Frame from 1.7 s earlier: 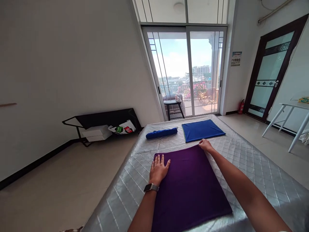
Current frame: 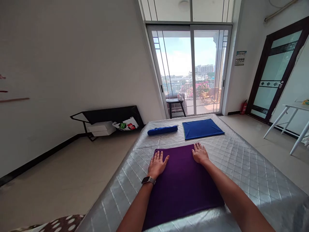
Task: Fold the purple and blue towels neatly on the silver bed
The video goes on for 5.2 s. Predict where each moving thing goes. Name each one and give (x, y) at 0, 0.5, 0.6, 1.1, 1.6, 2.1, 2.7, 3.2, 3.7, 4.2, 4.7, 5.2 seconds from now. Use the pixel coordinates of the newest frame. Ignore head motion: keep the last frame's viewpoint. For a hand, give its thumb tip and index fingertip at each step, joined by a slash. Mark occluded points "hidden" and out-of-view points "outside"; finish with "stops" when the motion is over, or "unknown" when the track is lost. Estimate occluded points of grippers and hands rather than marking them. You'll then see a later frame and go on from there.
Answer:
left hand: (168, 157)/(162, 152) (163, 158)/(157, 153) (163, 157)/(157, 152) (193, 163)/(190, 155) (164, 171)/(159, 163) (170, 168)/(163, 161) (178, 180)/(174, 169) (166, 186)/(163, 174) (199, 186)/(194, 173) (170, 196)/(166, 181) (163, 204)/(161, 187) (163, 202)/(159, 186)
right hand: (192, 149)/(194, 143) (193, 156)/(195, 149) (193, 157)/(195, 149) (194, 157)/(195, 149) (196, 160)/(198, 152) (197, 168)/(199, 158) (197, 168)/(200, 158) (202, 186)/(204, 171) (203, 188)/(204, 173) (201, 188)/(204, 173) (202, 188)/(204, 173) (197, 166)/(200, 156)

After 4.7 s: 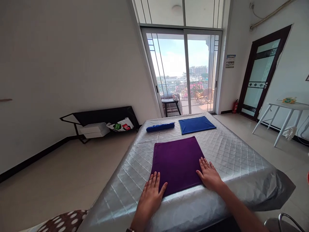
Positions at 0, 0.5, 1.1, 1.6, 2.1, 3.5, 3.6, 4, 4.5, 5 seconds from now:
left hand: (164, 186)/(161, 174) (165, 184)/(160, 172) (192, 153)/(187, 149) (164, 161)/(156, 156) (163, 162)/(156, 157) (164, 147)/(159, 144) (165, 147)/(160, 144) (166, 146)/(160, 143) (164, 146)/(159, 144) (190, 150)/(187, 145)
right hand: (197, 170)/(199, 159) (193, 154)/(195, 147) (193, 154)/(195, 147) (193, 154)/(195, 147) (188, 141)/(190, 137) stops

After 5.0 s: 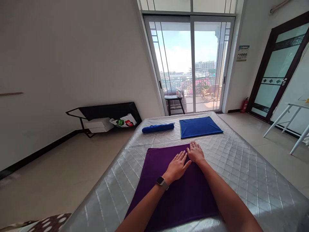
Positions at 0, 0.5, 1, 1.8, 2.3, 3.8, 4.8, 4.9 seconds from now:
left hand: (189, 161)/(187, 152) (157, 156)/(152, 150) stops
right hand: (187, 147)/(190, 141) (187, 147)/(190, 141) (189, 148)/(191, 141) (188, 162)/(190, 151) (191, 164)/(188, 165) (198, 149)/(197, 153) (220, 138)/(218, 136) (204, 143)/(203, 139)

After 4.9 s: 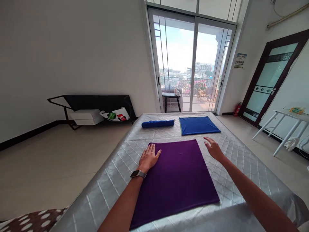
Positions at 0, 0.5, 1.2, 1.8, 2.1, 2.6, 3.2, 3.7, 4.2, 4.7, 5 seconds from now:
left hand: (159, 150)/(153, 145) (165, 151)/(162, 144) (165, 153)/(158, 147) (160, 152)/(152, 147) (176, 156)/(172, 148) (166, 166)/(160, 157) (156, 168)/(150, 159) (199, 173)/(195, 162) (153, 181)/(148, 170) (173, 179)/(167, 166) (200, 180)/(196, 167)
right hand: (205, 139)/(204, 136) (189, 145)/(191, 139) (189, 144)/(191, 139) (189, 152)/(192, 145) (190, 152)/(193, 145) (190, 152)/(193, 145) (194, 170)/(197, 158) (196, 171)/(196, 159) (196, 171)/(198, 160) (196, 179)/(198, 166) (197, 181)/(197, 166)

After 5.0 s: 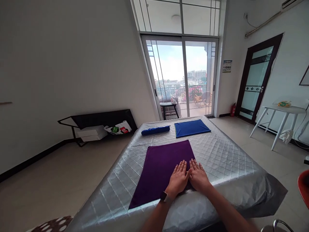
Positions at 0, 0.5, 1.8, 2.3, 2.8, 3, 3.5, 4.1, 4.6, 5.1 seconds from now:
purple towel: (167, 168) (167, 168) (169, 170) (171, 167) (178, 157) (184, 154) (193, 153) (202, 143) (188, 106) (190, 126)
left hand: (190, 171)/(188, 162) (151, 183)/(150, 175) unknown
right hand: (188, 171)/(189, 161) (187, 171)/(189, 161) (186, 140)/(186, 140) (188, 139)/(186, 138) (209, 128)/(208, 129) (223, 123)/(221, 122) (248, 119)/(248, 117) (224, 116)/(223, 118) (207, 101)/(206, 101) (209, 131)/(206, 131)

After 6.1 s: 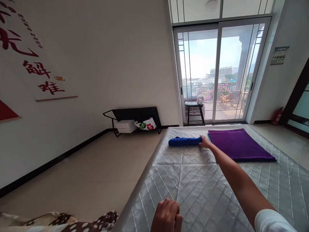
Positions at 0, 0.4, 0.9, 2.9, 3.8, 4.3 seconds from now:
blue towel with white tag: (185, 141) (186, 159) outside hidden hidden outside
left hand: (175, 210)/(178, 217) (178, 202)/(181, 200) outside unknown
right hand: (200, 143)/(199, 136) (200, 170)/(193, 161) outside unknown

